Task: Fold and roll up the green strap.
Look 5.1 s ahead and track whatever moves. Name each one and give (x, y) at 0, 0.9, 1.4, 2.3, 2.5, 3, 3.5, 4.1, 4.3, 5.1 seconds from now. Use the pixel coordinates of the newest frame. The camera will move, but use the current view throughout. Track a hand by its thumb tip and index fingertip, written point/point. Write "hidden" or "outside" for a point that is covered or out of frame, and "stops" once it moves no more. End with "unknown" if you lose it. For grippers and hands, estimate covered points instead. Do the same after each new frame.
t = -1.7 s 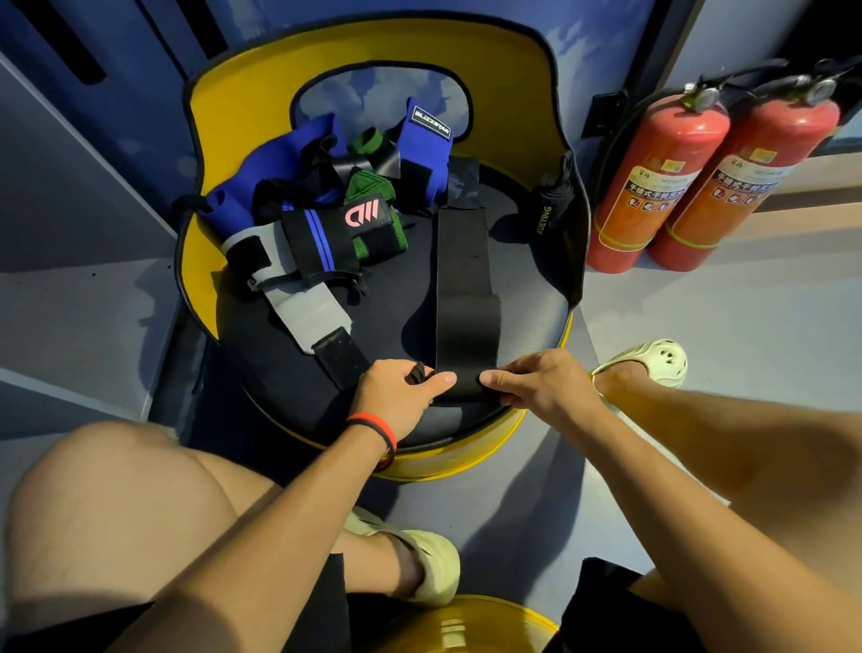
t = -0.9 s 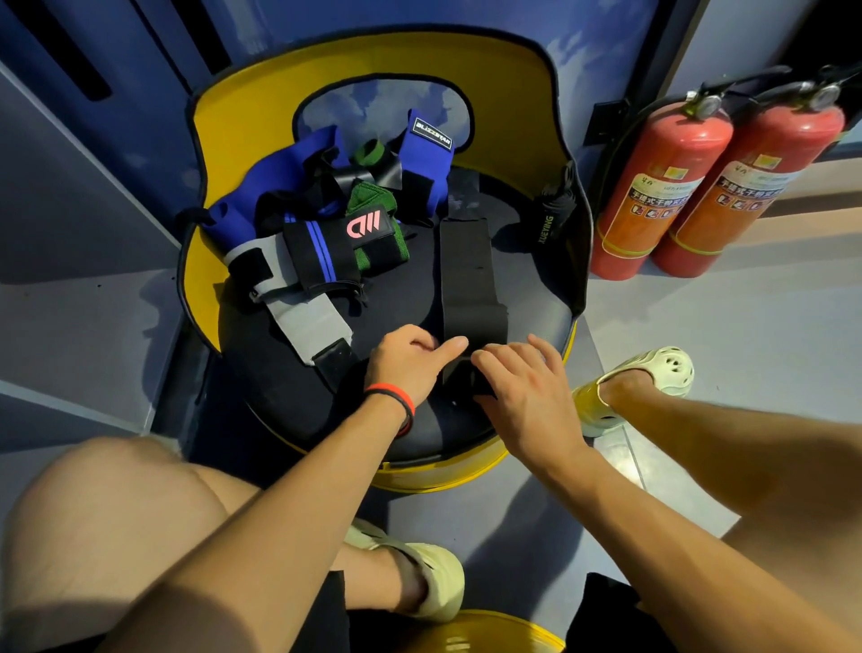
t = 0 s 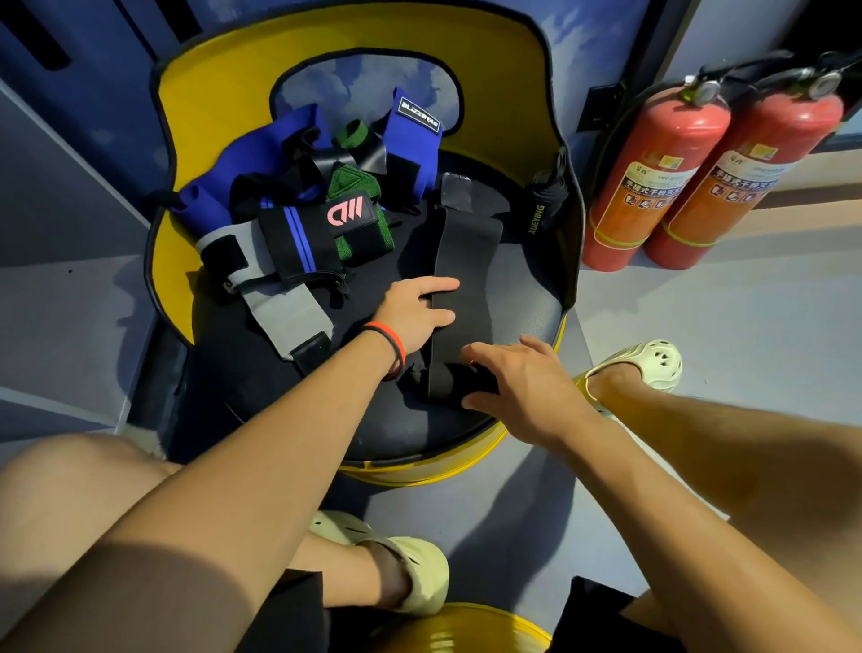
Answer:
black wrist wrap: (465, 303) (460, 289) (464, 310) (458, 308) (456, 308) (460, 328) (457, 326) (457, 309) stops
left hand: (448, 313)/(456, 279) (432, 326)/(434, 330) (449, 362)/(429, 347) (446, 318)/(436, 330) (449, 337)/(436, 322) (448, 351)/(439, 362) (444, 326)/(421, 368) (423, 281)/(426, 295) (450, 266)/(442, 249) (449, 276)/(470, 247)
right hand: (464, 392)/(466, 358) (462, 332)/(497, 332) (469, 350)/(491, 366) (467, 362)/(487, 332) (467, 355)/(485, 340) (477, 350)/(493, 377) (481, 342)/(495, 329) (475, 383)/(457, 336) (471, 389)/(459, 337) (455, 375)/(453, 329)

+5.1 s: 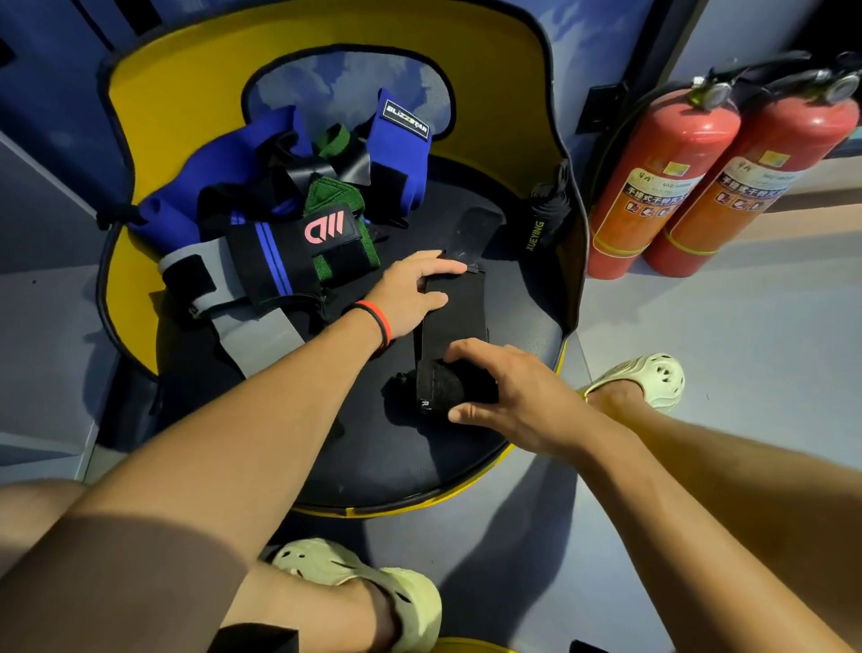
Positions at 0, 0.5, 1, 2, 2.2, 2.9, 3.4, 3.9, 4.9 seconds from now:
black wrist wrap: (451, 330) (450, 332) (450, 340) (451, 363) (452, 359) (457, 354) (449, 390) (452, 375) (452, 375)
left hand: (440, 298)/(463, 267) (430, 308)/(421, 318) (431, 362)/(426, 352) (435, 402)/(427, 367) (438, 375)/(428, 357) (451, 356)/(430, 326) (437, 366)/(426, 373) (436, 335)/(430, 347) (432, 334)/(417, 366)
right hand: (447, 415)/(444, 362) (450, 390)/(446, 344) (448, 399)/(462, 345) (444, 386)/(477, 381) (451, 369)/(483, 375) (465, 381)/(477, 355) (460, 377)/(477, 389) (442, 408)/(467, 351) (440, 402)/(462, 356)

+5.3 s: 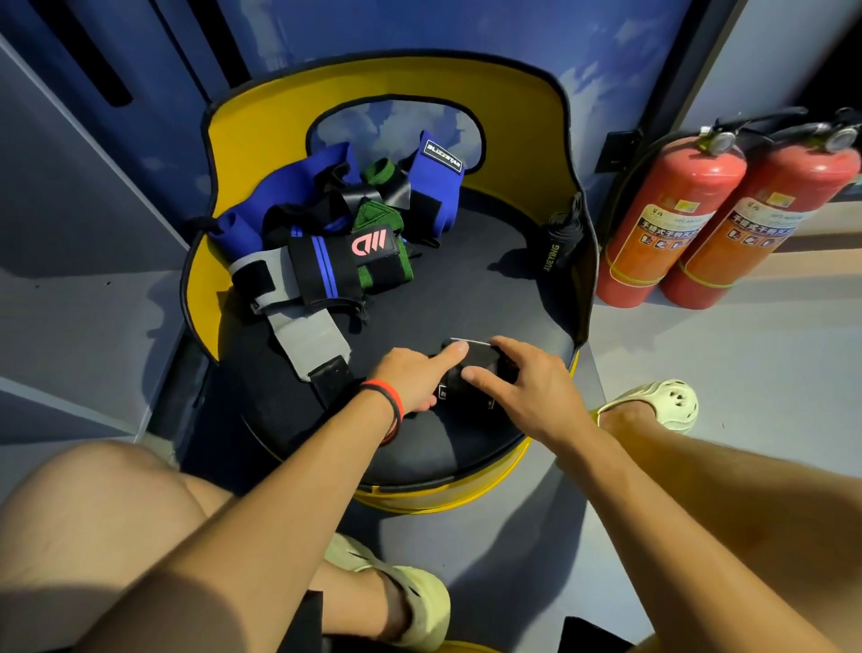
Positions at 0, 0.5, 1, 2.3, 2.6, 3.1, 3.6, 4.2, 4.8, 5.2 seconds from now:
black wrist wrap: (471, 369) (465, 378) (474, 356) (503, 299) (551, 273) (550, 270) (558, 266) stops
left hand: (464, 339)/(440, 381) (465, 337)/(431, 374) (485, 352)/(453, 348) (516, 330)/(495, 282) (559, 301)/(539, 262) (527, 317)/(524, 268) (388, 335)/(394, 321) (284, 305)/(291, 295) (320, 278)/(311, 235) (322, 276)/(312, 250)
right hand: (464, 368)/(491, 355) (462, 412)/(482, 347) (473, 388)/(493, 333) (532, 335)/(519, 297) (568, 299)/(569, 265) (552, 298)/(539, 269) (461, 325)/(470, 324) (409, 299)/(412, 298) (390, 274)/(399, 263) (377, 277)/(383, 262)

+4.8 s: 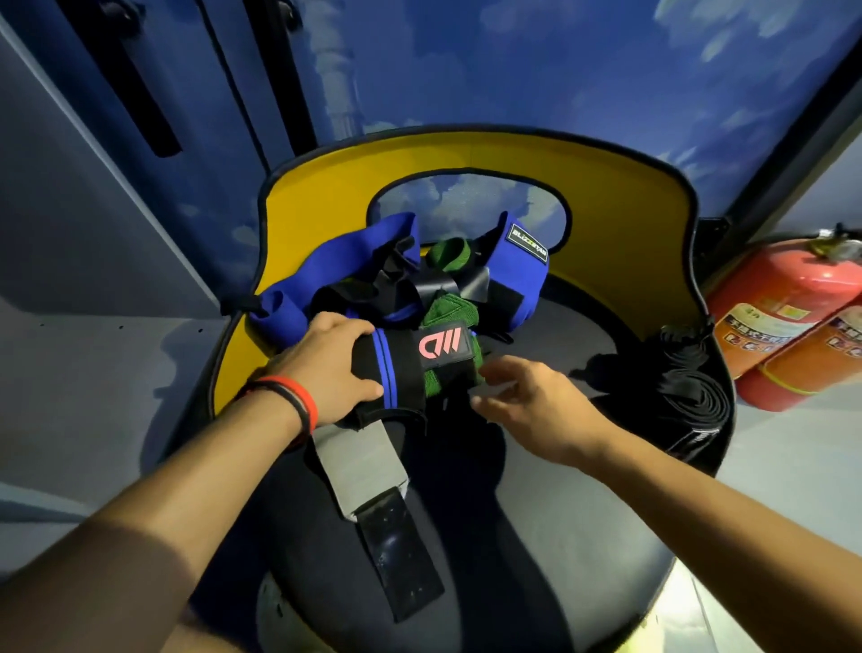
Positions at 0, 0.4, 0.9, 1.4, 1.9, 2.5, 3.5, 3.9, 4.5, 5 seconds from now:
green Xtep strap: (451, 318) (451, 318) (451, 318) (483, 352) (468, 377) (489, 355) (499, 397) (518, 385) (500, 396) (503, 400)
black wrap with blue stripes: (384, 370) (392, 383) (372, 390) (358, 354) (433, 351) (431, 341) (383, 394) (474, 370) (440, 433) (437, 428)
grey wrap with pink logo: (436, 346) (436, 346) (439, 379) (453, 398) (453, 398) (454, 394) (363, 324) stops
left hand: (380, 386)/(370, 328) (381, 384)/(373, 351) (353, 381)/(356, 364) (322, 328)/(325, 327) (420, 378)/(463, 339) (444, 388)/(443, 367) (357, 338)/(351, 306) (508, 383)/(515, 353) (464, 371)/(487, 363) (452, 386)/(464, 368)
right hand: (471, 395)/(477, 375) (455, 397)/(459, 373) (453, 388)/(475, 325) (501, 350)/(494, 356) (490, 367)/(477, 365) (518, 345)/(517, 367) (565, 352)/(562, 368) (556, 370)/(564, 368) (525, 380)/(539, 373) (529, 368)/(543, 372)

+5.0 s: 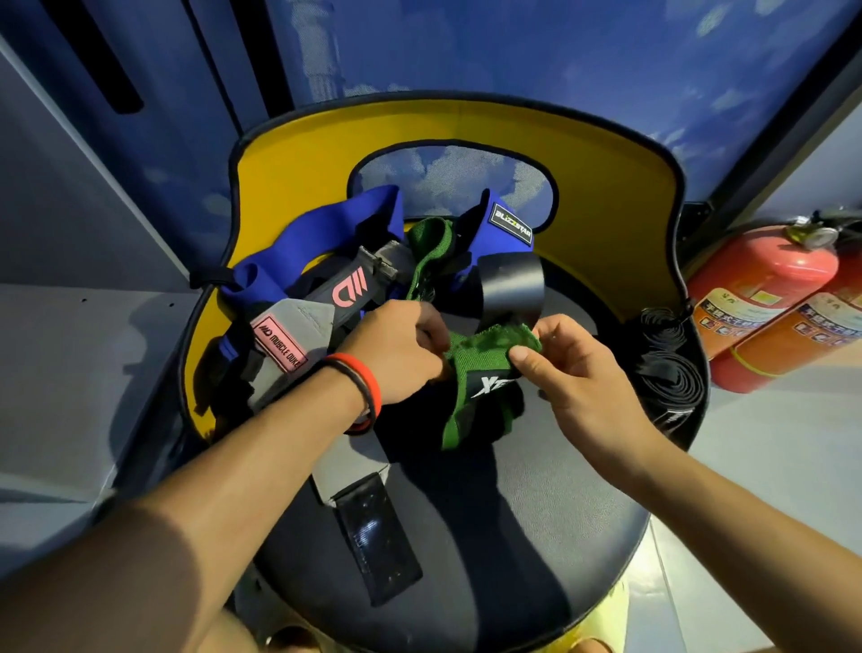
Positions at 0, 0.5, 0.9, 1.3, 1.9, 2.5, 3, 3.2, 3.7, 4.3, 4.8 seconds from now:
green Xtep strap: (485, 380) (510, 408) (502, 419) (518, 382) (521, 378) (545, 387) (558, 379) (553, 383) (516, 439) (508, 442) (524, 429)
black wrap with blue stripes: (418, 408) (311, 324) (321, 336) (284, 302) stops
left hand: (433, 366)/(446, 347) (246, 264)/(276, 271) (312, 327)/(299, 267) (466, 331)/(465, 332) (488, 306)/(503, 271) (509, 319)/(521, 275) (515, 339)/(521, 316) (527, 380)/(518, 354) (503, 438)/(517, 370) (487, 438)/(497, 383) (486, 504)/(472, 447)
right hand: (511, 349)/(526, 352) (542, 364)/(552, 361) (528, 367)/(536, 365) (542, 331)/(546, 335) (504, 439)/(486, 404) (557, 357)/(563, 313) (598, 319)/(575, 315) (598, 313)/(603, 306) (535, 392)/(530, 353) (519, 408)/(526, 376) (540, 419)/(531, 358)

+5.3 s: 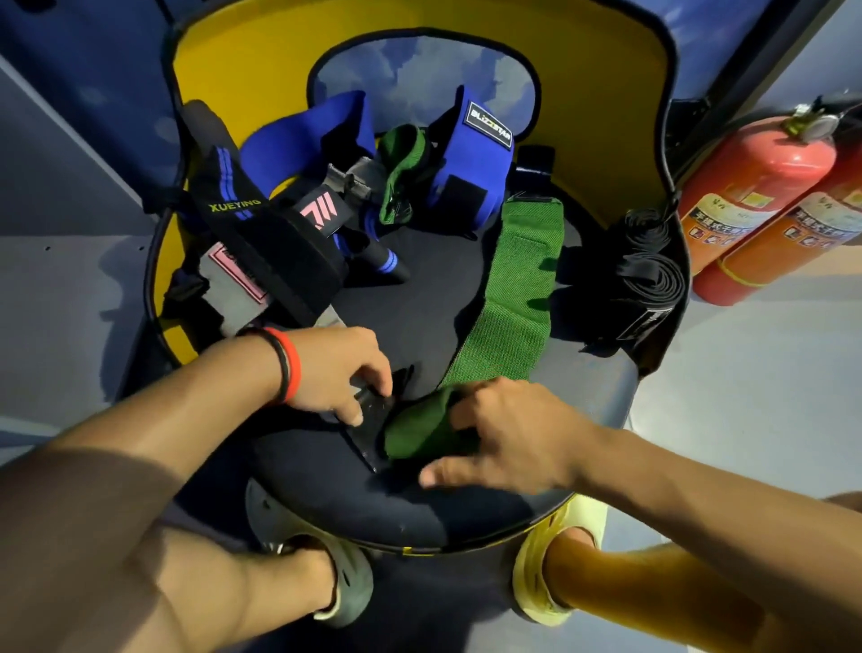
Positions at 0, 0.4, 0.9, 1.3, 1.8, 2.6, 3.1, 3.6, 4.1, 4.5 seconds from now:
green Xtep strap: (504, 337) (497, 341) (497, 378) (511, 358) (535, 317) stops
blue Blizzstar wrap: (471, 164) (471, 164) (471, 164) (471, 164) (471, 164) (496, 150) (457, 199) (435, 203) (334, 153) (344, 141)
green strap: (400, 168) (400, 168) (400, 168) (400, 168) (400, 168) (438, 235) (435, 290) (463, 287) (471, 284) (479, 287)
left hand: (359, 422)/(387, 396) (344, 410)/(342, 407) (414, 379)/(437, 348) (441, 398)/(475, 365) (426, 259)/(407, 198) (466, 240)/(445, 223) (440, 227)/(431, 176) (422, 218)/(431, 160) (294, 194)/(275, 167) (467, 275)/(475, 241)
right hand: (415, 471)/(480, 439) (485, 427)/(534, 427) (517, 471)/(447, 467) (520, 377)/(504, 318) (463, 303)/(460, 271) (474, 181)/(462, 208) (457, 281)/(462, 259) (498, 270)/(482, 236) (525, 262)/(521, 235) (491, 251)/(509, 270)

